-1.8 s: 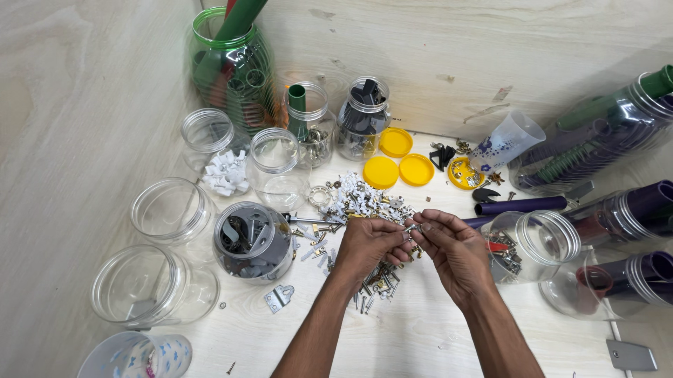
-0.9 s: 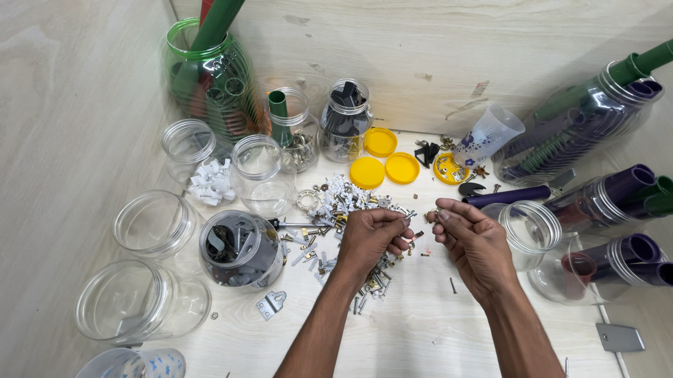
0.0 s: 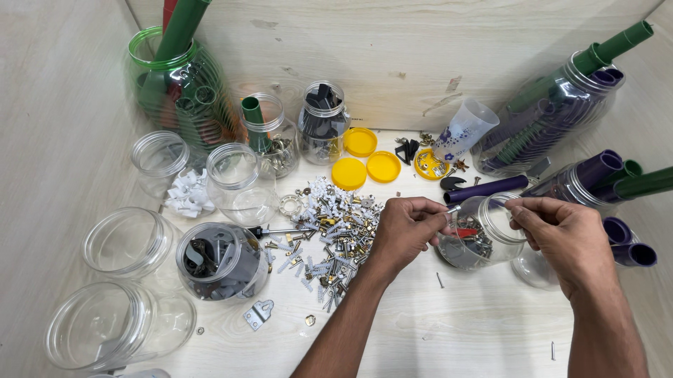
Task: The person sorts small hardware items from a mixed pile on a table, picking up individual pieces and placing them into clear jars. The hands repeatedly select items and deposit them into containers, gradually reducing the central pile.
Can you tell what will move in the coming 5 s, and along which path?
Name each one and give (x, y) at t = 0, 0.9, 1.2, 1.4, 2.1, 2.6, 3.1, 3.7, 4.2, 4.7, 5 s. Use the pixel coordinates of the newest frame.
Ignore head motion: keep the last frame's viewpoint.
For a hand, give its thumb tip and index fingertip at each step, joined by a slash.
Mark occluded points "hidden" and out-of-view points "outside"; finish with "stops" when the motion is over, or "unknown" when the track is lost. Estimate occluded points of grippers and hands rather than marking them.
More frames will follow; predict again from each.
thin silver screw: (452, 211) (461, 209) (482, 206) (498, 206) hidden hidden hidden hidden hidden hidden hidden
small metal fastener: hidden hidden hidden hidden hidden hidden hidden hidden hidden (402, 209) (443, 194)
left hand: (448, 218)/(450, 216) (455, 216)/(457, 214) (473, 213)/(476, 211) (489, 213)/(489, 214) (422, 216)/(424, 214) (338, 211)/(347, 226) (345, 214)/(340, 213) (352, 211)/(346, 206) (355, 206)/(349, 200) (401, 205)/(401, 210) (436, 189)/(443, 190)
right hand: (514, 212)/(513, 208) (532, 210)/(533, 207) (541, 210)/(542, 206) (550, 209)/(551, 204) (505, 208)/(501, 199) (389, 242)/(390, 232) (389, 254)/(393, 240) (393, 258)/(396, 247) (388, 264)/(398, 244) (403, 215)/(401, 205) (458, 196)/(450, 185)

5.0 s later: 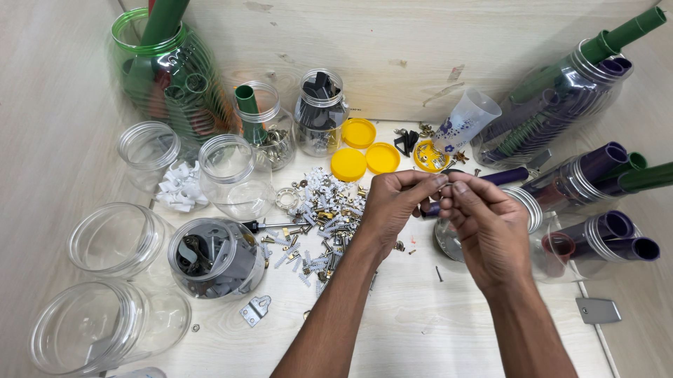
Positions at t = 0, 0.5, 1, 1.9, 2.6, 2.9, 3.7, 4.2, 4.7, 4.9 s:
small metal fastener: (446, 186) (492, 196) hidden hidden hidden hidden hidden hidden hidden hidden
left hand: (439, 180)/(445, 182) (455, 206)/(456, 207) (402, 248)/(386, 235) (355, 267)/(352, 244) (354, 261)/(351, 243) (355, 263)/(351, 247) (353, 256)/(339, 237) (343, 305)/(308, 239) (332, 299)/(318, 252) (337, 290)/(323, 255)
right hand: (461, 188)/(453, 176) (495, 202)/(502, 195) (408, 237)/(414, 214) (363, 272)/(363, 240) (362, 263)/(366, 246) (365, 263)/(365, 246) (387, 236)/(388, 227) (368, 301)/(396, 237) (362, 302)/(382, 246) (355, 284)/(371, 242)

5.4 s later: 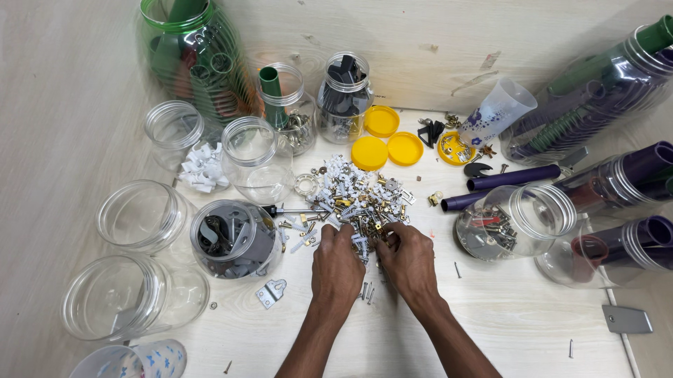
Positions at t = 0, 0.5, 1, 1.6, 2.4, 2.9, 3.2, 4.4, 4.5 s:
short dark screw: hidden hidden hidden hidden hidden hidden hidden (459, 188) (490, 176)
left hand: (352, 255)/(347, 233) (341, 220)/(342, 215) (318, 196)/(334, 199) (351, 217)/(349, 209) (360, 224)/(356, 219) (359, 224)/(356, 223) (362, 228)/(356, 218) (450, 205)/(444, 186) (450, 207)/(442, 194)
right hand: (379, 244)/(386, 230) (377, 245)/(386, 232) (391, 246)/(400, 228) (382, 227)/(384, 209) (384, 232)/(380, 212) (382, 235)/(380, 213) (382, 234)/(381, 211) (470, 186)/(469, 176) (502, 180)/(506, 173)

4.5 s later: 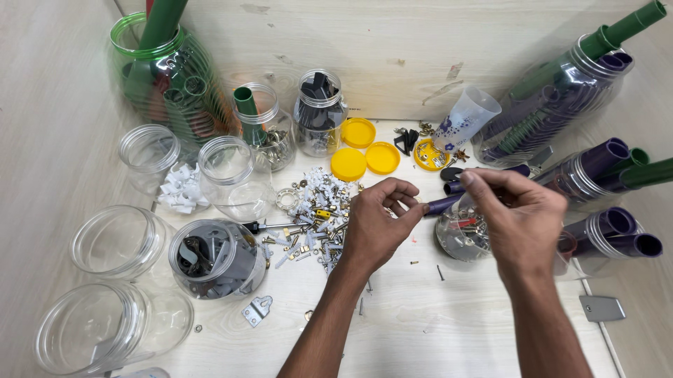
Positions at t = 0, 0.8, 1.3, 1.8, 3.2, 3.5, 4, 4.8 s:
pile of mixed small hardware: (331, 215) (331, 215) (331, 215) (331, 215) (331, 215) (321, 207) (315, 199) (316, 201)
left hand: (423, 210)/(416, 198) (338, 235)/(336, 224) (338, 228)/(335, 221) (350, 214)/(346, 214) (348, 235)/(333, 216) (324, 265)/(310, 233) (307, 258)/(307, 227) (308, 256)/(310, 235)
right hand: (468, 181)/(472, 175) (421, 210)/(419, 203) (374, 250)/(375, 243) (378, 223)/(381, 215) (384, 222)/(385, 210) (339, 260)/(351, 214) (335, 249)/(347, 212) (335, 248)/(347, 214)

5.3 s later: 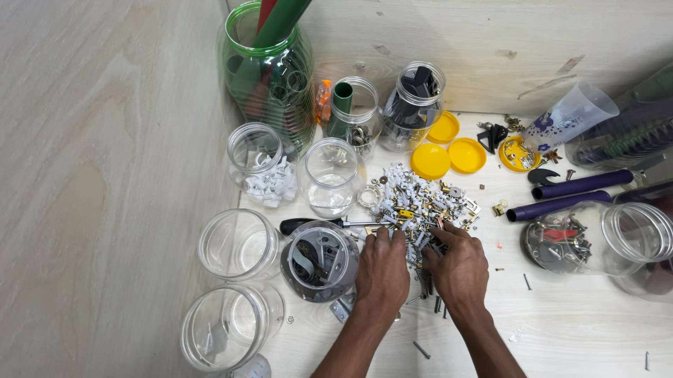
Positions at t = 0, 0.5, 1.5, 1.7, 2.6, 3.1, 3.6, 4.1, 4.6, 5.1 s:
small metal screw: hidden hidden (462, 214) (458, 214) (456, 211) (516, 194) (635, 205) hidden hidden hidden
pile of mixed small hardware: (419, 212) (417, 213) (421, 216) (421, 216) (421, 216) (421, 216) (421, 216) (421, 216) (429, 222) (431, 221)
left hand: (394, 258)/(395, 238) (394, 250)/(394, 238) (458, 211)/(455, 213) (458, 205)/(464, 217) (445, 205)/(444, 205) (479, 208)/(453, 193) (433, 248)/(413, 222) (417, 239)/(408, 214) (421, 233)/(404, 194) (418, 227)/(410, 214)
right hand: (423, 254)/(434, 230) (436, 249)/(436, 231) (470, 220)/(467, 209) (466, 221)/(462, 211) (454, 228)/(453, 209) (514, 207)/(516, 186) (651, 200)/(656, 195) (649, 201)/(654, 196) (449, 235)/(462, 202) (436, 238)/(437, 213)

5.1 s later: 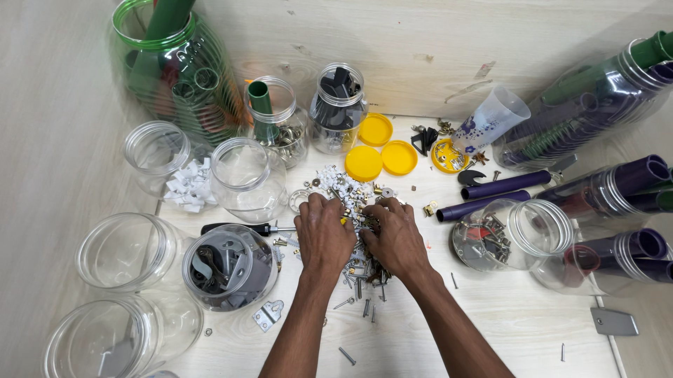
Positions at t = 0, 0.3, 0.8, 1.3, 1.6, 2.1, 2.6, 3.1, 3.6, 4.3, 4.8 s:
left hand: (347, 226)/(340, 214) (353, 207)/(345, 187) (351, 196)/(346, 193) (360, 201)/(340, 190) (368, 196)/(356, 192) (427, 209)/(415, 201) (414, 225)/(408, 221) (401, 225)/(397, 222) (347, 256)/(337, 218) (347, 240)/(341, 215) (368, 225)/(357, 198)
right hand: (364, 237)/(366, 212) (366, 239)/(370, 212) (365, 240)/(370, 215) (368, 241)/(373, 214) (385, 214)/(390, 196) (427, 193)/(425, 187) (551, 204)/(561, 196) (536, 215)/(549, 207) (388, 245)/(406, 202) (383, 242)/(387, 224) (404, 221)/(406, 212)

